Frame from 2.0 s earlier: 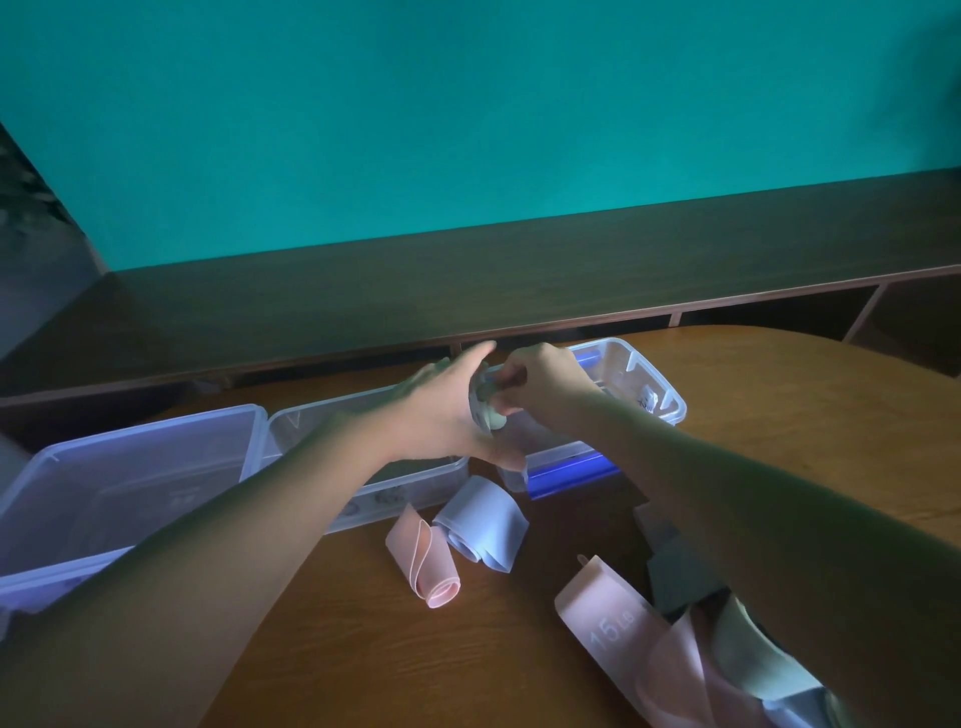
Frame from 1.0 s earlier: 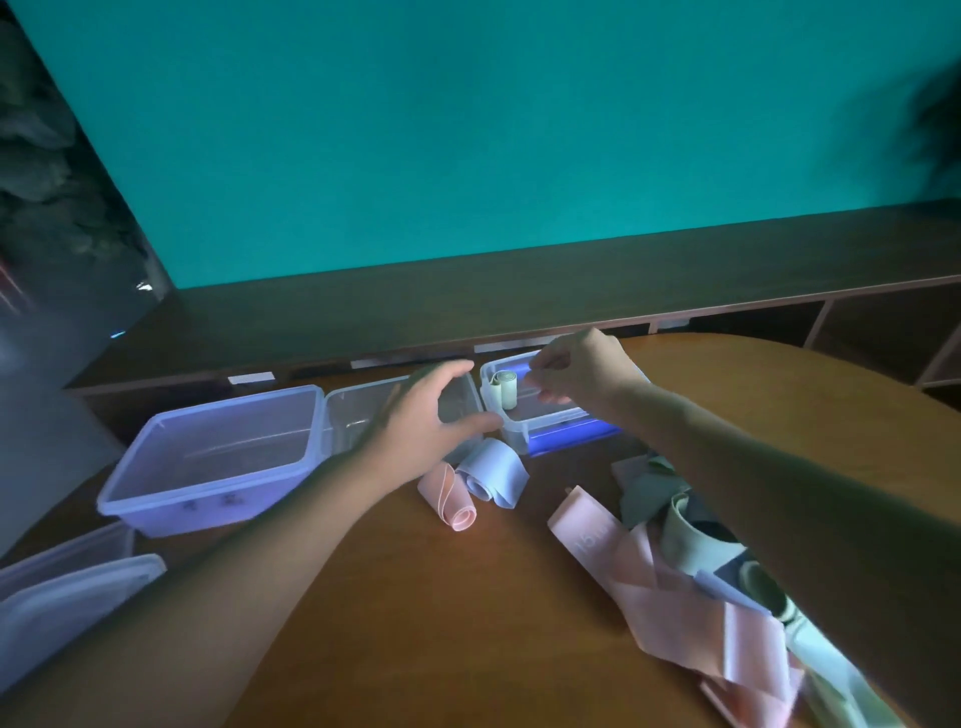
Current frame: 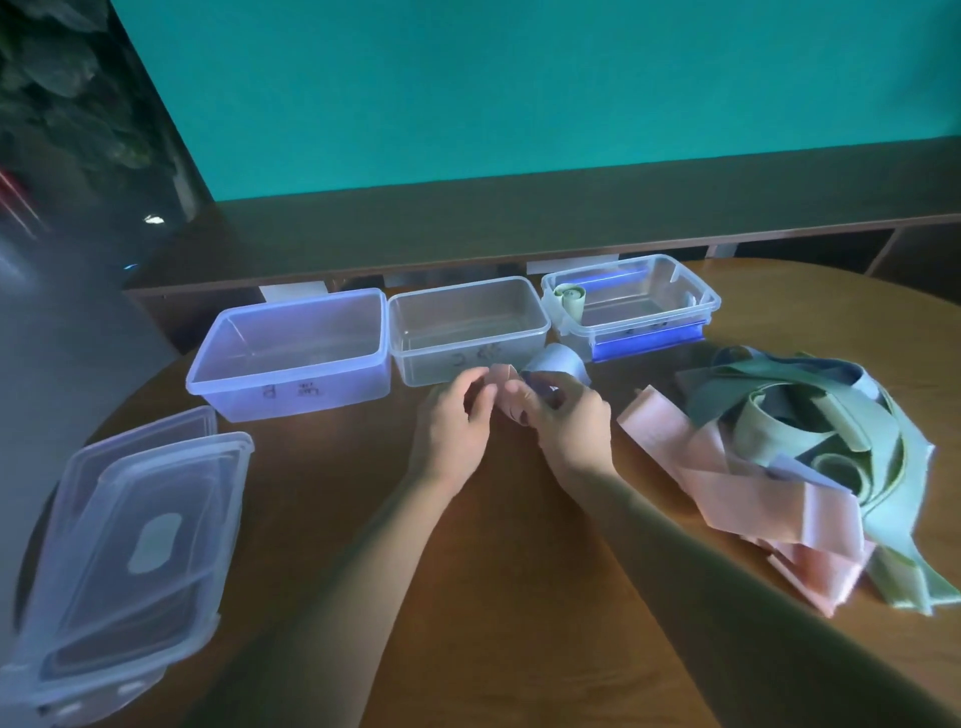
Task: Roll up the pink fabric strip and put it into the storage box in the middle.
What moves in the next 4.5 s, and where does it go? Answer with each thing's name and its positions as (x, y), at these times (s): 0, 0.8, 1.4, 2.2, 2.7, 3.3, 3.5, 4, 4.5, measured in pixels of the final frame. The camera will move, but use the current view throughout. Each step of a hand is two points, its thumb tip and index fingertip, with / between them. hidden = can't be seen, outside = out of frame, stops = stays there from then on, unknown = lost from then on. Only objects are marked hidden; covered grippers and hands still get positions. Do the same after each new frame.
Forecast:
pink fabric strip: (506, 390) (503, 430) (522, 505) (519, 479) (519, 479) (521, 498) (521, 516) (514, 510) (514, 506)
left hand: (489, 387)/(486, 369) (513, 460)/(502, 456) (538, 570)/(511, 569) (486, 420)/(482, 384) (480, 424)/(487, 414) (533, 577)/(529, 560) (529, 615)/(526, 595) (517, 511)/(509, 519) (495, 432)/(497, 402)
right hand: (517, 377)/(531, 372) (514, 455)/(517, 469) (591, 496)/(568, 541) (511, 429)/(504, 395) (513, 425)/(520, 365) (526, 484)/(523, 432) (524, 476)/(524, 428) (509, 416)/(522, 407) (518, 414)/(523, 409)

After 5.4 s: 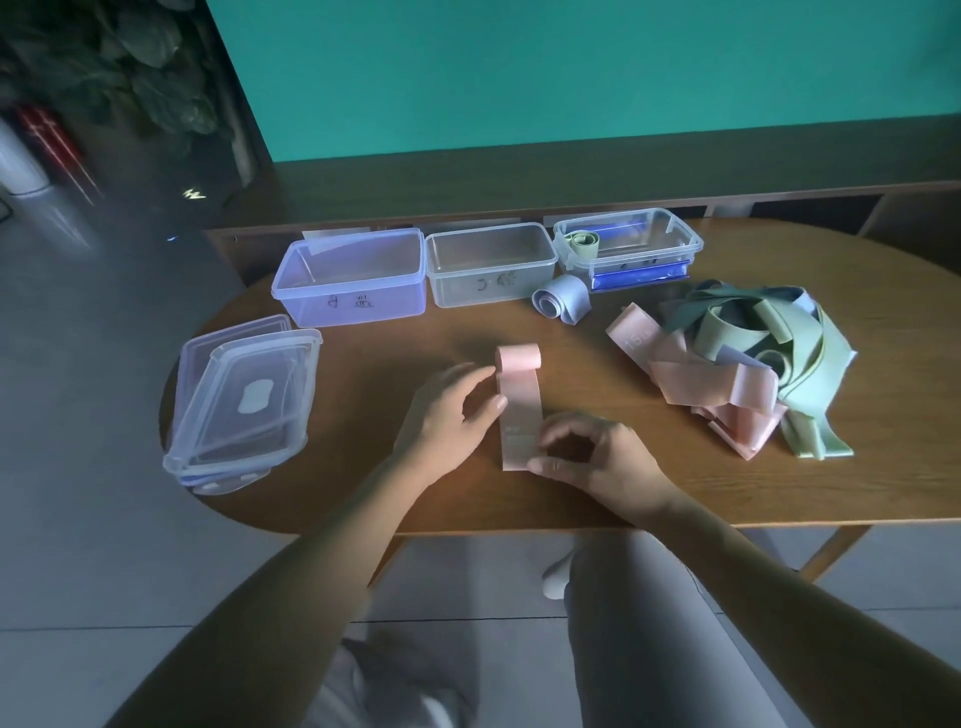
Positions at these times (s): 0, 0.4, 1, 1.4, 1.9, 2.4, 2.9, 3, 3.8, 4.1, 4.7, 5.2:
pink fabric strip: (521, 408) (522, 415) (520, 398) (520, 403) (519, 403) (520, 400) (519, 407) (519, 409) (519, 405) (519, 403) (513, 349) (517, 227)
left hand: (500, 395)/(492, 365) (522, 471)/(515, 462) (513, 453)/(503, 450) (511, 448)/(493, 449) (511, 453)/(502, 452) (518, 467)/(514, 459) (525, 440)/(503, 397) (522, 440)/(499, 395) (506, 363)/(506, 340) (496, 343)/(502, 322) (504, 194)/(491, 253) outside/(530, 26)
right hand: (532, 468)/(542, 450) (536, 480)/(536, 469) (533, 464)/(536, 461) (537, 465)/(548, 464) (534, 460)/(539, 459) (534, 468)/(530, 463) (548, 430)/(539, 396) (544, 430)/(539, 395) (531, 374)/(522, 342) (520, 338)/(509, 323) (520, 227)/(522, 219) (567, 36)/(557, 58)

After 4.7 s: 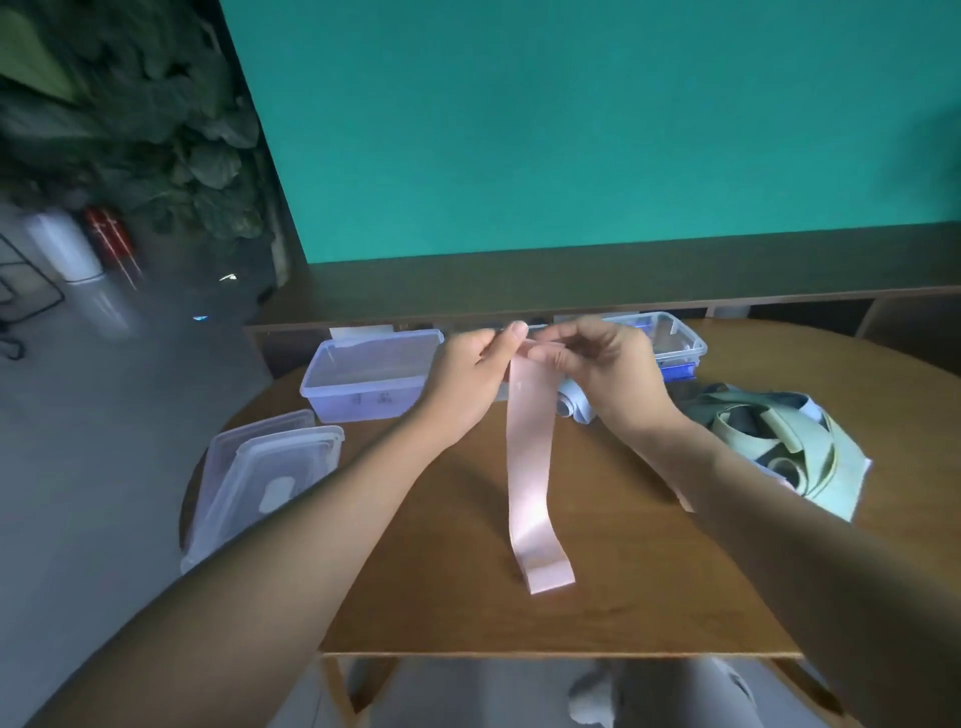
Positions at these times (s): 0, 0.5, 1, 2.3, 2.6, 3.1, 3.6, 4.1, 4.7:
pink fabric strip: (530, 462) (537, 376) (546, 488) (536, 510) (535, 522) (532, 517) stops
left hand: (521, 322)/(508, 368) (543, 199)/(546, 219) (531, 312)/(536, 326) (494, 461)/(492, 449) (500, 488)/(500, 487) (513, 501)/(505, 487) (484, 518)/(498, 511) (518, 551)/(522, 543) (524, 574)/(511, 575)
right hand: (536, 351)/(537, 342) (575, 228)/(568, 239) (554, 330)/(560, 337) (555, 465)/(558, 463) (553, 499)/(555, 484) (549, 510)/(549, 482) (557, 522)/(552, 508) (546, 563)/(541, 545) (545, 580)/(547, 582)

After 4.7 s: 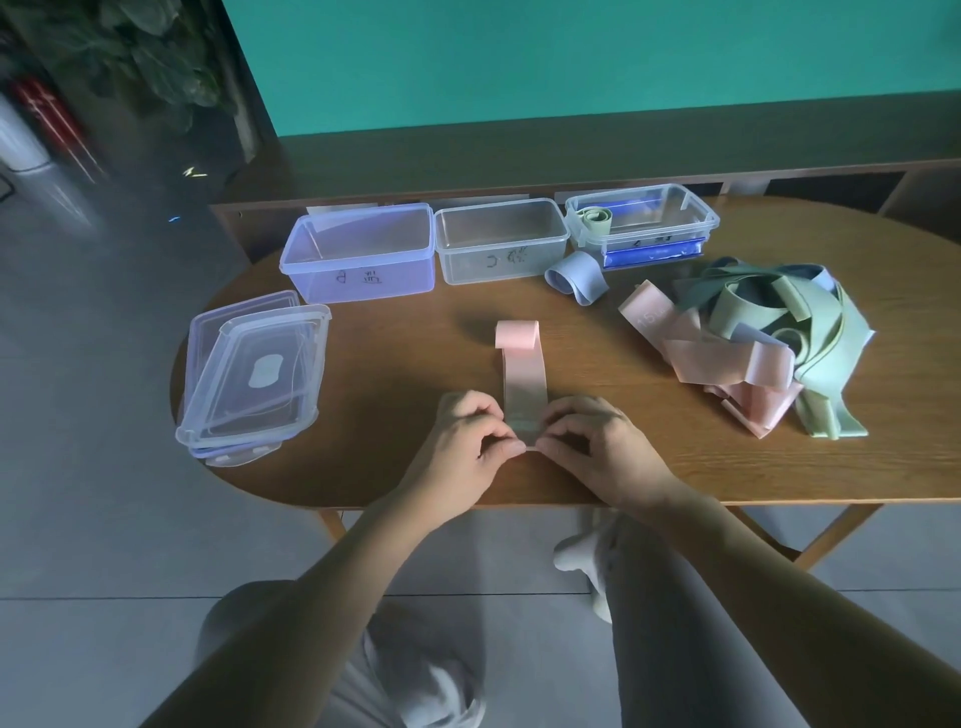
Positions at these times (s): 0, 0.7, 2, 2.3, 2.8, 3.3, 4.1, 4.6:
left hand: (518, 438)/(505, 439) (518, 438)/(499, 436) (517, 435)/(504, 438) (519, 429)/(496, 433) (523, 443)/(521, 434) (521, 432)/(517, 434) (522, 432)/(514, 428) (519, 425)/(518, 424)
right hand: (538, 442)/(540, 445) (533, 444)/(545, 443) (533, 443)/(549, 443) (535, 438)/(565, 448) (540, 428)/(558, 426) (536, 433)/(534, 438) (536, 418)/(546, 418) (536, 425)/(538, 428)

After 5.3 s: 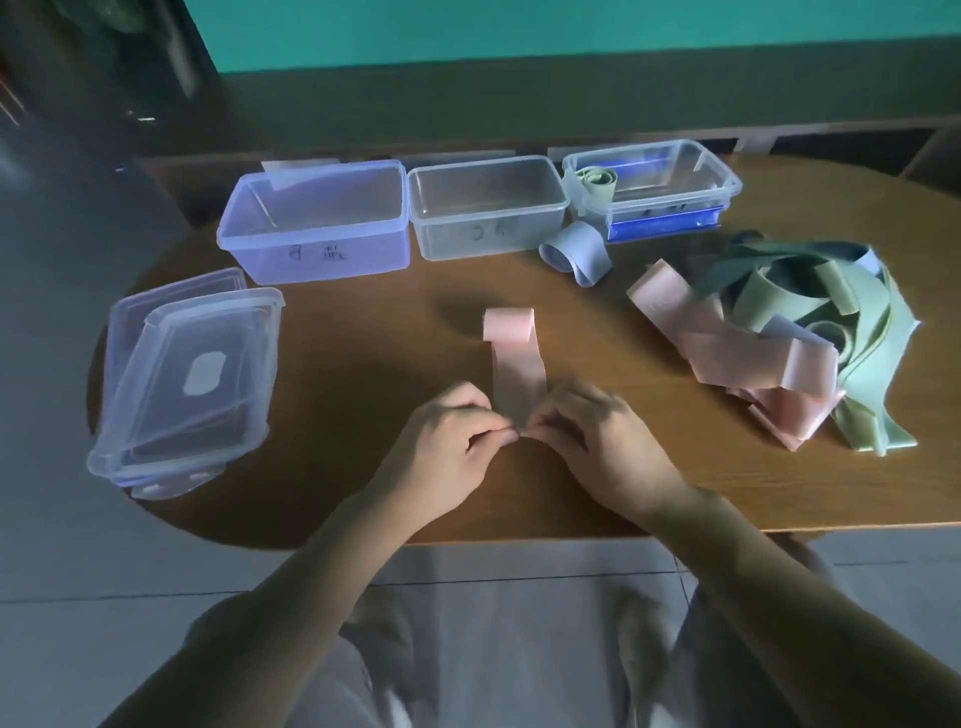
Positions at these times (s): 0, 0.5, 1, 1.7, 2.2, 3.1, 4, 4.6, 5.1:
pink fabric strip: (517, 371) (518, 362) (516, 364) (515, 356) (512, 352) (512, 343) (511, 337) (507, 333) (505, 324)
left hand: (509, 429)/(507, 422) (505, 423)/(500, 415) (514, 413)/(510, 410) (509, 391)/(502, 392) (505, 379)/(499, 377) (515, 386)/(505, 374) (503, 363)/(501, 349) (506, 364)/(502, 345) (499, 346)/(494, 326)
right hand: (533, 425)/(532, 425) (533, 427)/(531, 417) (535, 419)/(530, 417) (536, 394)/(536, 394) (532, 399)/(526, 389) (536, 370)/(533, 369) (530, 360)/(530, 350) (530, 347)/(530, 340) (528, 342)/(525, 329)

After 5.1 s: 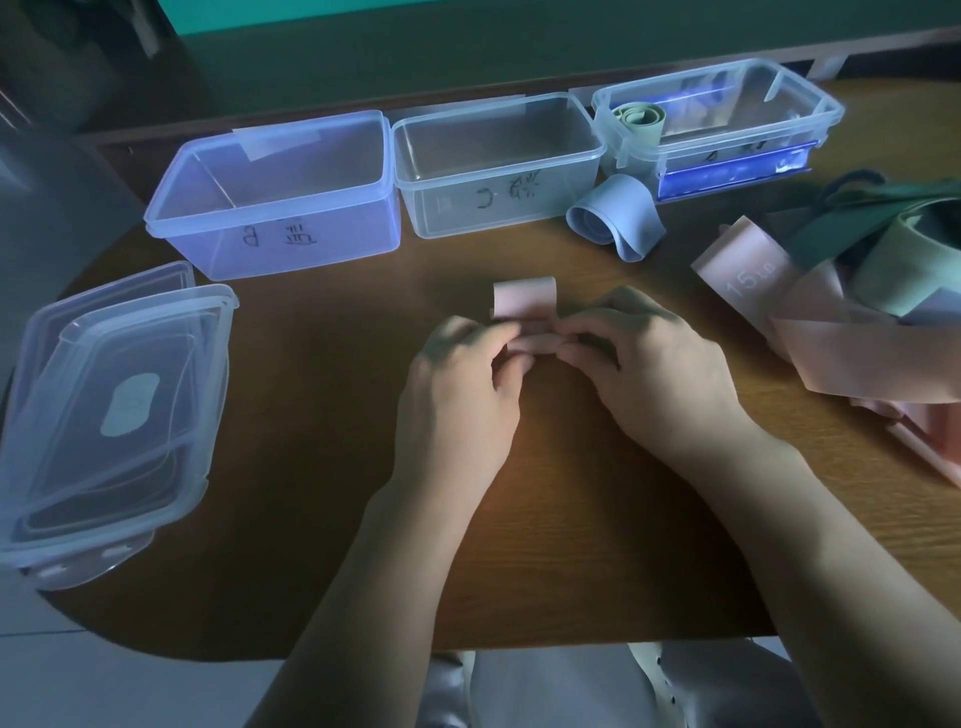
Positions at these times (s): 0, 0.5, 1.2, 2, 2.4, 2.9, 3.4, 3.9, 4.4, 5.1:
pink fabric strip: (529, 320) (527, 312) (539, 399) (531, 372) (530, 363) (528, 349) (522, 327) (516, 322) (516, 316) (517, 297)
left hand: (521, 351)/(513, 323) (515, 339)/(514, 313) (525, 431)/(525, 414) (530, 407)/(526, 381) (543, 396)/(521, 374) (516, 370)/(505, 350) (511, 347)/(503, 322) (522, 350)/(507, 320) (506, 328)/(496, 309) (500, 305)/(502, 292)
right hand: (560, 343)/(555, 325) (556, 332)/(557, 313) (588, 431)/(579, 410) (574, 393)/(567, 379) (567, 379)/(559, 361) (557, 371)/(547, 346) (549, 359)/(536, 329) (544, 325)/(533, 314) (537, 322)/(541, 306) (525, 297)/(523, 281)

